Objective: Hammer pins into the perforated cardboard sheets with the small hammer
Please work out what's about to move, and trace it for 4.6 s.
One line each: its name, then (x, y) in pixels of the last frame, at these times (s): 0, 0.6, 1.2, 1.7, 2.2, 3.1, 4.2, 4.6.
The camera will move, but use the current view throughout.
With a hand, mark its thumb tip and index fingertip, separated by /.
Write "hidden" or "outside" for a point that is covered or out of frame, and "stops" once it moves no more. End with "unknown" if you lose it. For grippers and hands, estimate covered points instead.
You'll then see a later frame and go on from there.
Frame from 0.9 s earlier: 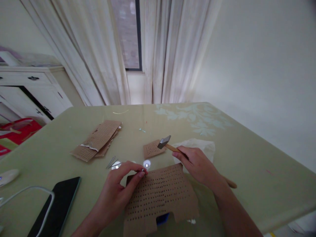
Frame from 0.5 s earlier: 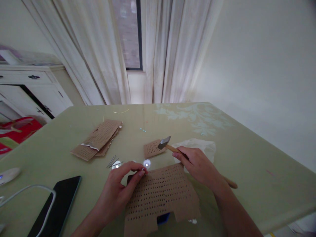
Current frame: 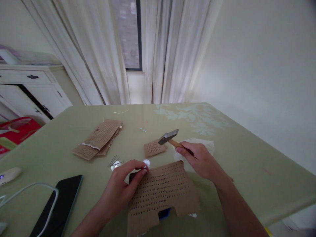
small hammer with wooden handle: (176, 145) (170, 157) (170, 160) (167, 168) (176, 143) (172, 148) (171, 149) (176, 151)
thin metal pin: hidden hidden hidden hidden hidden (149, 167) (155, 169) (156, 168)
left hand: (143, 169)/(147, 172) (147, 170)/(150, 173) (149, 172)/(153, 175) (153, 177)/(153, 172) (122, 157)/(123, 158) (148, 167)/(151, 170) (152, 169)/(156, 174) (153, 168)/(157, 173)
right hand: (175, 148)/(183, 158) (169, 163)/(179, 174) (170, 164)/(180, 175) (169, 170)/(177, 179) (176, 145)/(180, 155) (171, 150)/(177, 160) (170, 152)/(178, 160) (177, 154)/(185, 164)

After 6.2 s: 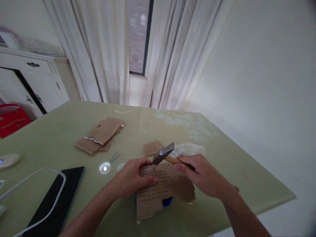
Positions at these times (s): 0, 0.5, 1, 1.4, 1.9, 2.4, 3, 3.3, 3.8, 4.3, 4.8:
small hammer with wooden handle: (174, 161) (173, 143) (172, 148) (173, 147) (172, 147) (172, 148) (172, 148) (178, 149) (179, 156) (177, 161) (174, 165)
thin metal pin: hidden hidden hidden (123, 152) (154, 162) (154, 163) (155, 163) (157, 164) (158, 166) (158, 167) hidden
left hand: (156, 180)/(156, 170) (137, 156)/(138, 156) (115, 157)/(117, 159) (122, 153)/(121, 156) (154, 163)/(155, 167) (154, 164)/(155, 168) (153, 165)/(155, 168) (156, 166)/(158, 170) (156, 166)/(158, 171) (156, 168)/(159, 172) (161, 174)/(158, 171)
right hand: (173, 165)/(181, 177) (172, 146)/(179, 155) (173, 150)/(177, 159) (173, 149)/(178, 158) (172, 150)/(178, 159) (171, 150)/(176, 160) (171, 150)/(178, 160) (179, 151)/(186, 162) (179, 160)/(187, 171) (179, 164)/(187, 175) (177, 166)/(186, 177)

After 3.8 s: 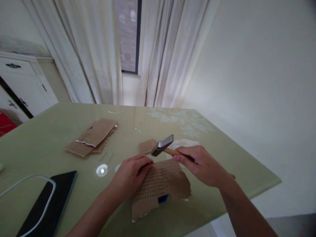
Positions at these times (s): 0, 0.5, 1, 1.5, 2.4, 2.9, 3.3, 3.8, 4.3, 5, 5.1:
small hammer with wooden handle: (172, 152) (171, 157) (168, 161) (168, 149) (166, 146) (166, 146) (169, 145) (171, 154) (167, 159) (168, 139) (168, 140)
thin metal pin: (110, 159) (110, 159) (110, 159) (110, 159) (144, 157) (149, 163) (150, 164) (151, 164) hidden hidden hidden
thin metal pin: (102, 157) (102, 157) (102, 157) (102, 157) (102, 157) (102, 157) (102, 157) (102, 157) (102, 157) (115, 151) (117, 150)
left hand: (151, 164)/(153, 168) (151, 165)/(154, 169) (156, 172)/(153, 168) (153, 170)/(149, 168) (143, 156)/(143, 158) (148, 163)/(149, 167) (149, 164)/(151, 167) (151, 164)/(153, 170) (152, 166)/(153, 170) (125, 149)/(127, 152) (110, 153)/(111, 155)
right hand: (173, 156)/(181, 166) (172, 160)/(181, 170) (171, 163)/(180, 172) (168, 152)/(178, 161) (166, 148)/(172, 157) (166, 148)/(173, 157) (169, 147)/(177, 157) (171, 158)/(181, 169) (170, 160)/(181, 171) (169, 143)/(174, 152) (168, 142)/(172, 151)

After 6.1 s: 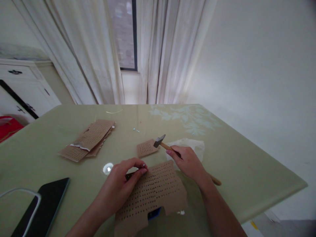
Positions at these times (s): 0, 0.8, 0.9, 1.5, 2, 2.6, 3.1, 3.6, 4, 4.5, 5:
small hammer with wooden handle: (167, 147) (169, 151) (170, 154) (168, 163) (166, 165) (164, 169) (168, 147) (167, 152) (166, 157) (163, 166) (163, 166)
large notched perforated cardboard sheet: (151, 194) (151, 193) (151, 192) (150, 194) (151, 195) (151, 197) (150, 190) (139, 172) (136, 167) (133, 171) (130, 176)
left hand: (144, 168)/(146, 172) (146, 168)/(149, 171) (147, 167)/(150, 169) (147, 168)/(151, 174) (149, 171)/(151, 176) (153, 179)/(151, 172) (146, 168)/(145, 167) (125, 158)/(127, 161) (123, 154)/(129, 154) (114, 153)/(120, 155) (120, 164)/(122, 162)
right hand: (167, 150)/(173, 159) (171, 154)/(179, 166) (171, 156)/(180, 168) (170, 165)/(183, 178) (171, 164)/(185, 177) (168, 170)/(180, 182) (171, 149)/(174, 158) unknown

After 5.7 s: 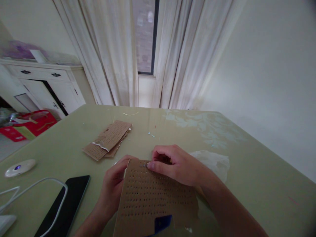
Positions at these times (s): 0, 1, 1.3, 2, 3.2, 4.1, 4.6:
large notched perforated cardboard sheet: (156, 196) (160, 202) (159, 198) (161, 197) (152, 200) (153, 208) (162, 189)
left hand: (141, 175)/(141, 172) (140, 177)/(141, 177) (141, 173)/(143, 174) (130, 184)/(135, 189) unknown
right hand: (147, 166)/(157, 169) (147, 175)/(159, 174) (147, 171)/(158, 172) (149, 169)/(158, 171) (147, 175)/(154, 170) (148, 176)/(153, 178) (158, 163)/(161, 164)

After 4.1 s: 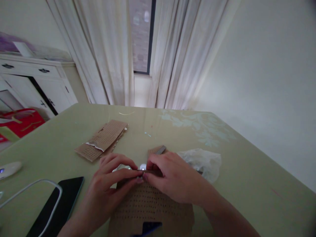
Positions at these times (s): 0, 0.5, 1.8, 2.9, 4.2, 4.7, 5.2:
large notched perforated cardboard sheet: (151, 205) (159, 186) (146, 209) (152, 197) (135, 202) (138, 209) (147, 178)
left hand: (137, 174)/(142, 173) (114, 152)/(114, 151) unknown
right hand: (145, 175)/(151, 176) (155, 162)/(158, 163) (147, 182)/(146, 171) (149, 176)/(149, 172) (147, 175)/(145, 166) (145, 180)/(148, 171) (154, 160)/(151, 157)

